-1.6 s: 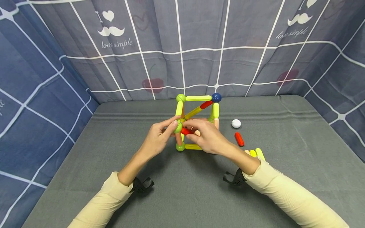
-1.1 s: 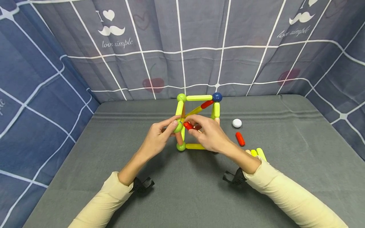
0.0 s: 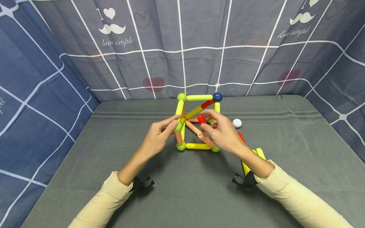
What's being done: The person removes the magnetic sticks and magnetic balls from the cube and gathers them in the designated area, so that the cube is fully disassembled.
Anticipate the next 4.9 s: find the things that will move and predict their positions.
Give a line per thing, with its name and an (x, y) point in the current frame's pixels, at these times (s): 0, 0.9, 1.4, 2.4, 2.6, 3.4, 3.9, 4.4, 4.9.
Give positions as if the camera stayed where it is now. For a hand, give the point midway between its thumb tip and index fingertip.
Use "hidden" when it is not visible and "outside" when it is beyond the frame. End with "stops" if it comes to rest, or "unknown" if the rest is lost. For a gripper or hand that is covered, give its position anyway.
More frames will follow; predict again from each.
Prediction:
short red magnetic stick: (202, 121) (235, 127) (246, 133) (243, 138) (242, 139) stops
right hand: (199, 120) (233, 125) (243, 133) (244, 138) (242, 138) (228, 138) (207, 142) (201, 144) (201, 144)

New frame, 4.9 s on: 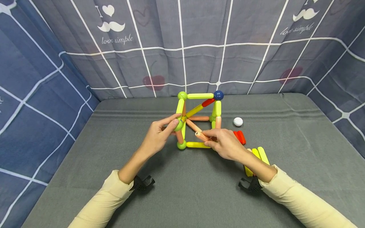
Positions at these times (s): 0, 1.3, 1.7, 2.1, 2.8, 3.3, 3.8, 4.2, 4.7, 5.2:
long pink magnetic stick: (203, 137) (206, 133) (218, 139) (232, 145) (264, 155) (272, 160) (271, 161) (270, 161) (269, 158) (269, 158)
right hand: (202, 143) (204, 139) (216, 146) (228, 146) (258, 151) (266, 154) (265, 154) (265, 152) (237, 119) (218, 107)

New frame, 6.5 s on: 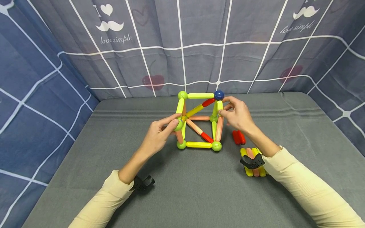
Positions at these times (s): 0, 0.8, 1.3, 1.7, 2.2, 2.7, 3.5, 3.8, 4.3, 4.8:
short lime green magnetic stick: (220, 108) (228, 107) (236, 118) (247, 131) (247, 137) stops
long pink magnetic stick: (220, 129) (220, 129) (220, 129) (220, 129) (220, 129) (220, 129) (218, 129) (217, 129) (219, 126) (229, 127)
right hand: (220, 106) (225, 104) (235, 116) (244, 130) (245, 135) (239, 127) (218, 129) (216, 129) (218, 126) (228, 127)

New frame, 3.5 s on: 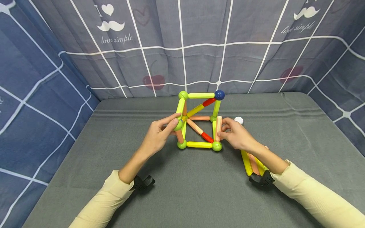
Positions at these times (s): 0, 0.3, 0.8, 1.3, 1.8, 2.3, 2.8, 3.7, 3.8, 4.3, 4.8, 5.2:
magnetic stick and ball cube: (200, 120) (199, 121) (199, 121) (199, 120) (199, 120) (200, 120) (199, 121) (200, 121) (200, 121) (199, 121) (200, 126) (200, 128)
long pink magnetic stick: (219, 129) (218, 129) (219, 126) (229, 127) (246, 136) (264, 147) (277, 158) stops
green magnetic ball: (179, 124) (178, 124) (178, 125) (178, 124) (178, 124) (178, 125) (178, 125) (178, 125) (178, 125) (179, 125) (185, 137) (187, 141)
left hand: (178, 118) (177, 118) (178, 118) (177, 118) (178, 118) (177, 118) (178, 118) (178, 118) (177, 118) (178, 118) (185, 125) (176, 111)
right hand: (218, 129) (217, 129) (218, 126) (228, 127) (244, 131) (261, 141) (273, 151) (274, 156) (274, 156) (273, 150) (230, 148) (224, 149)

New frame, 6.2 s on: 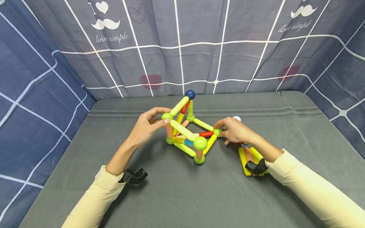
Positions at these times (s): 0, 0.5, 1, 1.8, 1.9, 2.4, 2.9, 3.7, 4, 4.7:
green magnetic ball: (200, 144) (200, 144) (219, 142) (218, 139) (219, 137) (231, 130) (253, 119) (245, 119) stops
long pink magnetic stick: (200, 155) (200, 155) (200, 155) (200, 155) (200, 155) (200, 155) (200, 155) (200, 155) (200, 155) (217, 148)
left hand: (168, 117) (172, 132) (176, 132) (174, 132) stops
right hand: (217, 133) (209, 124) (216, 134) (213, 139) (213, 138) (226, 129) (250, 117) (243, 119) (243, 116) (215, 153)

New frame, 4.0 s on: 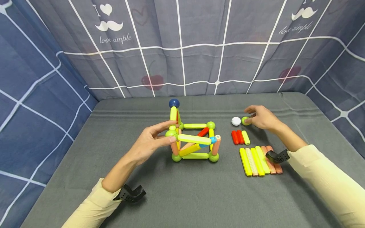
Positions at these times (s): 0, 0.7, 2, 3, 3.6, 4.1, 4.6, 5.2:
long pink magnetic stick: (216, 146) (217, 145) (229, 142) (265, 149) (283, 155) (281, 159) (281, 159) (285, 166)
right hand: (244, 116) (216, 153) (225, 149) (262, 145) (279, 149) (277, 152) (277, 153) (263, 147)

